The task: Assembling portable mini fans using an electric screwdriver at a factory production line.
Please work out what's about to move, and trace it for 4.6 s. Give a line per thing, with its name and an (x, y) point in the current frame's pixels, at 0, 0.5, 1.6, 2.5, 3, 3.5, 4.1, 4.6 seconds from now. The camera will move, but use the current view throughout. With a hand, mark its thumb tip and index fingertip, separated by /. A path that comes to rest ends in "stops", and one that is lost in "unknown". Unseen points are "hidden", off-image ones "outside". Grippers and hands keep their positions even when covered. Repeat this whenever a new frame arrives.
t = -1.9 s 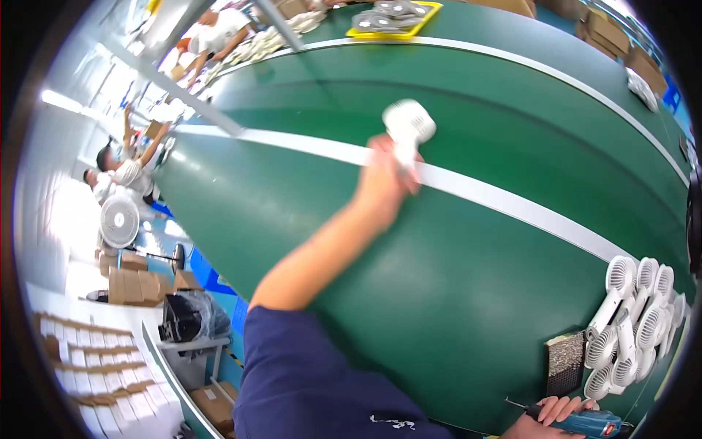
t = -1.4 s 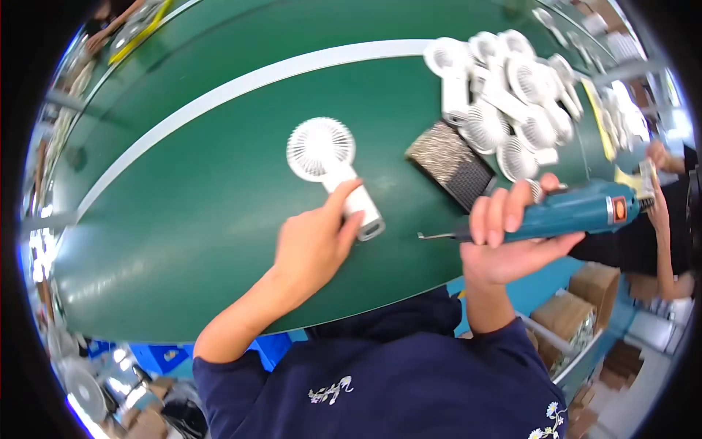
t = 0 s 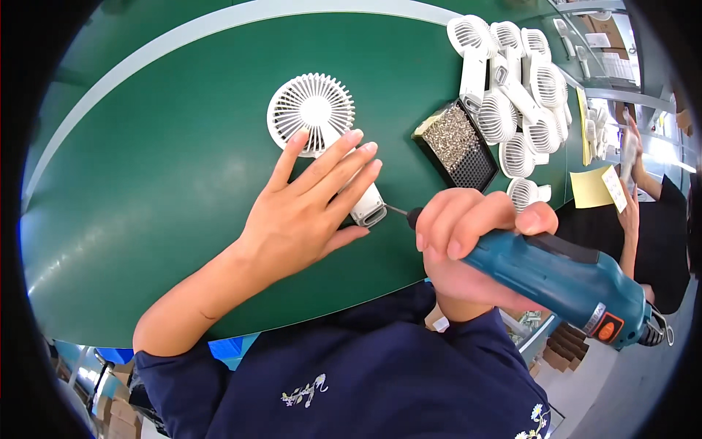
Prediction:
teal electric screwdriver: (543, 272) (535, 256) (542, 287) (521, 274) (580, 206) (576, 217) (571, 204) (585, 244)
white mini fan: (327, 140) hidden (332, 142) (335, 141) (335, 152) (342, 162) (346, 160) (348, 159)
right hand: (552, 312)/(527, 220) (561, 299)/(535, 203) (563, 329)/(553, 241) (530, 312)/(503, 221) (595, 249)/(586, 168) (590, 259)/(588, 177) (583, 239)/(567, 155) (603, 280)/(602, 206)

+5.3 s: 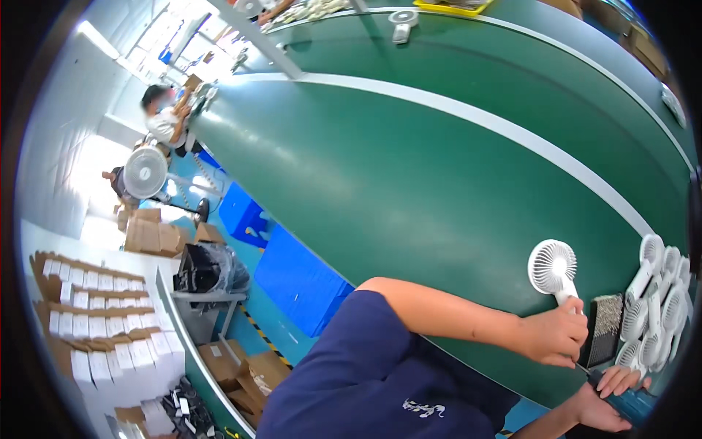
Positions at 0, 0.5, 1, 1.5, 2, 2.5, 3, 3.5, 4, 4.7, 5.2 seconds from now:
teal electric screwdriver: (627, 402) (626, 410) (625, 403) (633, 387) (624, 382) (618, 415) (573, 413) (585, 435) (606, 414) (616, 401) (617, 422)
white mini fan: (560, 283) (569, 289) (556, 280) (559, 281) (553, 283) (558, 279) (562, 240) hidden hidden hidden hidden
pile of white mini fans: (656, 307) (656, 307) (656, 307) (656, 307) (656, 307) (656, 307) (656, 307) (656, 307) (656, 307) (651, 324) (658, 346)
left hand: (569, 366)/(566, 359) (570, 374)/(568, 366) (560, 351)/(568, 344) (563, 328)/(585, 312) (563, 316)/(569, 310) (559, 307)/(576, 301) (545, 244)/(568, 224) unknown

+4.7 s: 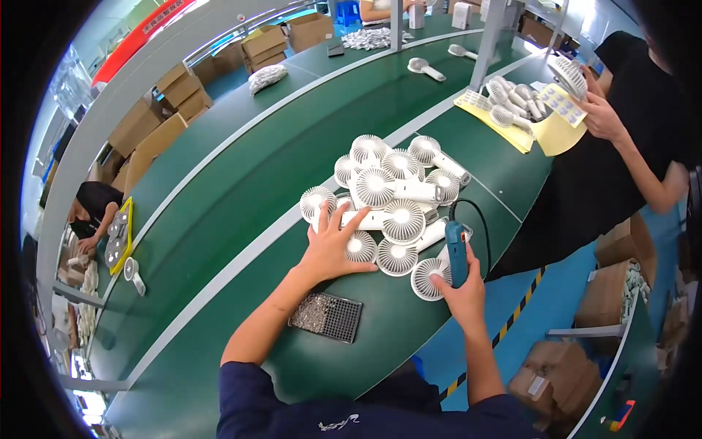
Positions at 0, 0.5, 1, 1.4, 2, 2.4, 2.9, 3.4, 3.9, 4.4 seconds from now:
teal electric screwdriver: (456, 255) (500, 227) (498, 254) (446, 312) (430, 334) (379, 281) (374, 276) (370, 279) (350, 311) (336, 312)
white mini fan: (134, 274) (134, 274) (134, 274) (133, 278) (133, 272) (218, 361) (281, 345) (286, 349) (303, 368) (315, 372)
pile of white mini fans: (386, 211) (424, 186) (414, 173) stops
left hand: (373, 272)/(365, 211) (413, 245)/(410, 183) (279, 234)/(259, 204) (138, 296)/(132, 294) (148, 283)/(144, 280) (175, 352)/(169, 341) (310, 349)/(295, 325) (319, 347)/(296, 325) (322, 348)/(316, 343) (316, 354)/(310, 350)
right hand: (431, 278)/(460, 258) (481, 236)/(503, 219) (476, 262)/(489, 235) (449, 332)/(426, 300) (448, 353)/(421, 313) (423, 303)/(357, 257) (414, 293)/(351, 252) (410, 301)/(349, 255) (377, 334)/(319, 300) (354, 338)/(302, 303)

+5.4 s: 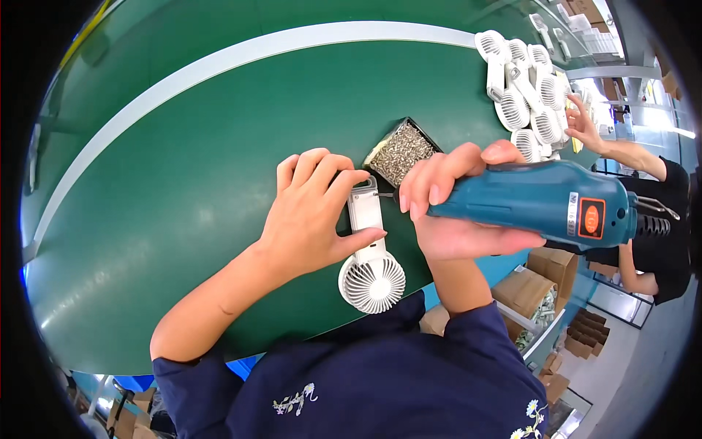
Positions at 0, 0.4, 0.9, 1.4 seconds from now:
teal electric screwdriver: (526, 200) (527, 200) (539, 208) (557, 236)
left hand: (370, 231)/(362, 179) (371, 229)/(361, 178) (369, 228)/(361, 177) (381, 237)/(393, 204)
right hand: (550, 265)/(500, 148) (553, 263)/(499, 146) (560, 255)/(532, 160) (594, 284)/(582, 183)

